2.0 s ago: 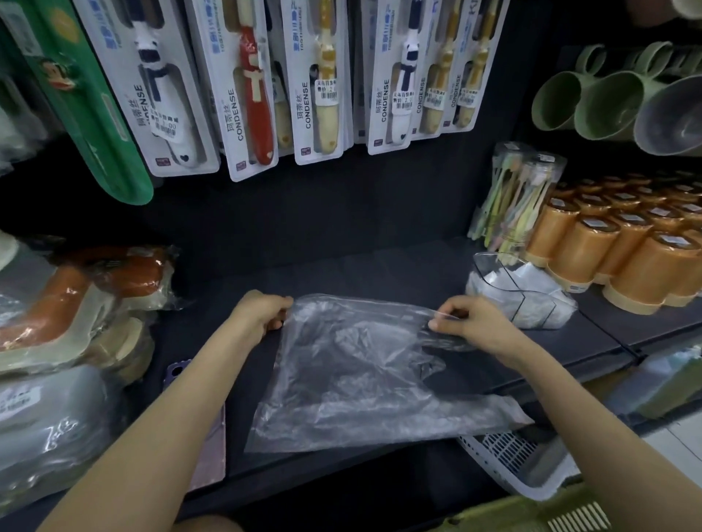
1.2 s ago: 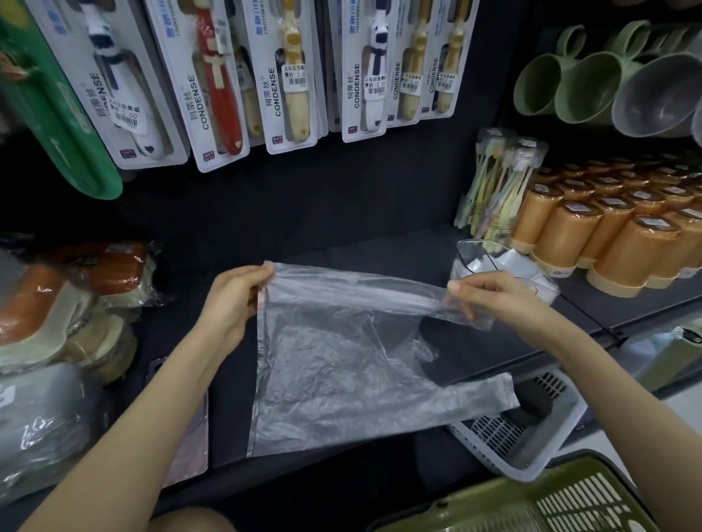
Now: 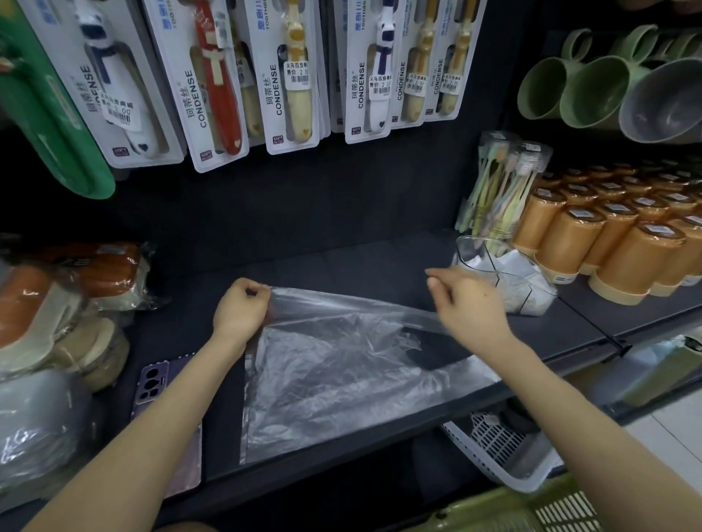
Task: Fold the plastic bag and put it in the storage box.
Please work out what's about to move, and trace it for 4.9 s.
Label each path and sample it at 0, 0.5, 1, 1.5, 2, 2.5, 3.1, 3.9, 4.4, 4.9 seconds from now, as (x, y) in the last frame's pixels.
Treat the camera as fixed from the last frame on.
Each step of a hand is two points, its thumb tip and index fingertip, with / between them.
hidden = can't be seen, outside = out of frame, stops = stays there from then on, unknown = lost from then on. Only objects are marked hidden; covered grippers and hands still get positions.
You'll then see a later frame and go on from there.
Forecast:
translucent plastic bag: (346, 367) (340, 376) (326, 376) (330, 372) (349, 370) (354, 389) (343, 355) (356, 361) (381, 365) (381, 361)
left hand: (266, 283)/(267, 289) (309, 337)/(298, 300) (320, 334)/(306, 300) (305, 350)/(303, 310) (327, 400)/(309, 348) (232, 369)/(298, 384) (256, 312)/(252, 332) (328, 373)/(315, 321) (331, 371)/(315, 323) (327, 376)/(322, 345)
right hand: (432, 278)/(428, 274) (352, 303)/(354, 297) (322, 341)/(329, 305) (349, 334)/(352, 317) (380, 457)/(374, 401) (399, 379)/(418, 406) (381, 329)/(404, 329) (362, 330)/(367, 305) (438, 358)/(437, 317) (402, 385)/(403, 393)

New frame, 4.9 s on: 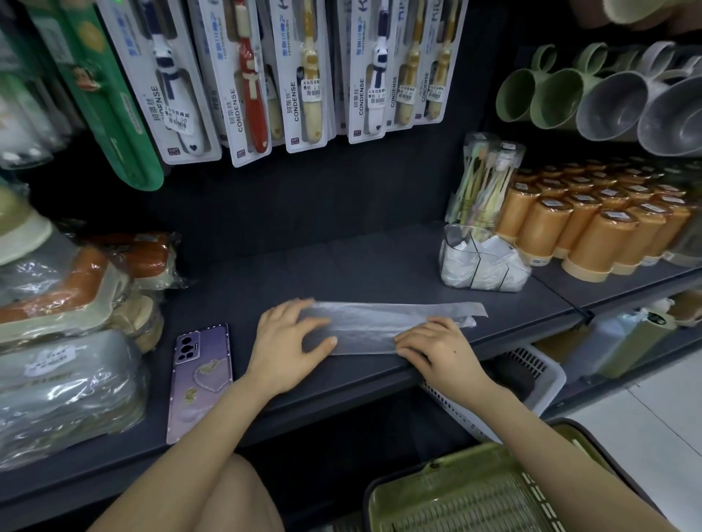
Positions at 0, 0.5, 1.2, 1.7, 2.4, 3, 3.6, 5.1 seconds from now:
translucent plastic bag: (381, 327) (378, 325) (383, 325) (386, 327) (401, 333) (404, 351) (369, 308) (361, 346)
left hand: (336, 336)/(330, 316) (320, 312)/(316, 319) (328, 310)/(325, 299) (361, 326)/(351, 296) (359, 328)/(354, 298) (395, 366)/(396, 339) (369, 319)/(369, 304) (372, 332)/(369, 306)
right hand: (398, 346)/(400, 354) (416, 311)/(413, 325) (401, 308)/(398, 306) (401, 303)/(395, 292) (448, 314)/(461, 296) (453, 384)/(457, 368) (397, 313)/(404, 299) (380, 335)/(377, 335)

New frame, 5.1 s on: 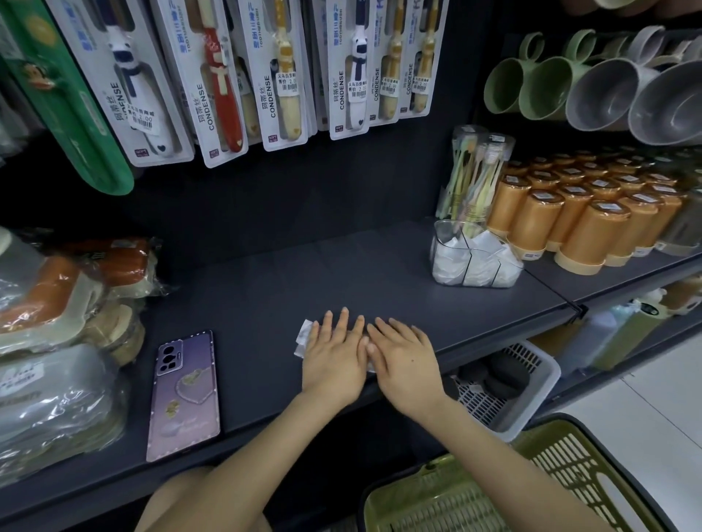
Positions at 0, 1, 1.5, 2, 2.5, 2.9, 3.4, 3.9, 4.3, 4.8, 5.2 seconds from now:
translucent plastic bag: (351, 349) (359, 349) (383, 368) (384, 372) (396, 381) (411, 367) (462, 322) (500, 293) (460, 274) (418, 318) (416, 331)
clear divided storage box: (475, 257) (475, 257) (475, 257) (475, 257) (475, 257) (475, 257) (475, 257) (475, 257) (486, 295) (447, 318) (442, 329)
left hand: (362, 334)/(359, 308) (330, 334)/(321, 305) (391, 367)/(394, 349) (393, 366)/(393, 335) (385, 359)/(392, 341) (409, 367)/(406, 336) (436, 314)/(438, 285) (453, 272)/(435, 226) (455, 316)/(447, 249) (425, 359)/(409, 278) (421, 373)/(409, 285)
right hand: (370, 338)/(368, 337) (401, 344)/(403, 360) (417, 304)/(422, 304) (399, 357)/(391, 345) (412, 354)/(409, 347) (443, 347)/(427, 332) (476, 307)/(479, 309) (509, 277)/(515, 279) (466, 252)/(471, 252) (423, 299)/(423, 296) (426, 306)/(418, 312)

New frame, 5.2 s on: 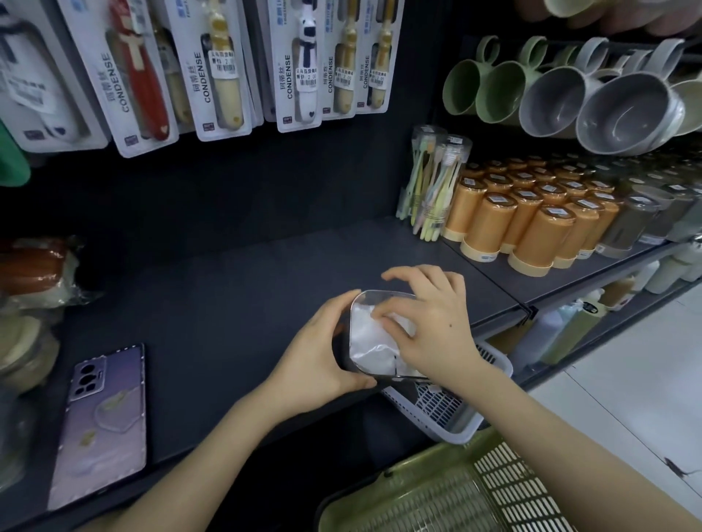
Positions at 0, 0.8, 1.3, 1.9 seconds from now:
translucent plastic bag: (372, 340) (372, 337) (366, 331) (356, 311)
clear divided storage box: (397, 338) (398, 340) (393, 336) (387, 316)
left hand: (376, 384)/(364, 292) (377, 386)/(368, 291) (376, 377)/(358, 288) (361, 344)/(341, 274)
right hand: (382, 314)/(374, 319) (357, 362)/(362, 314) (355, 343)/(368, 316) (421, 302)/(432, 292)

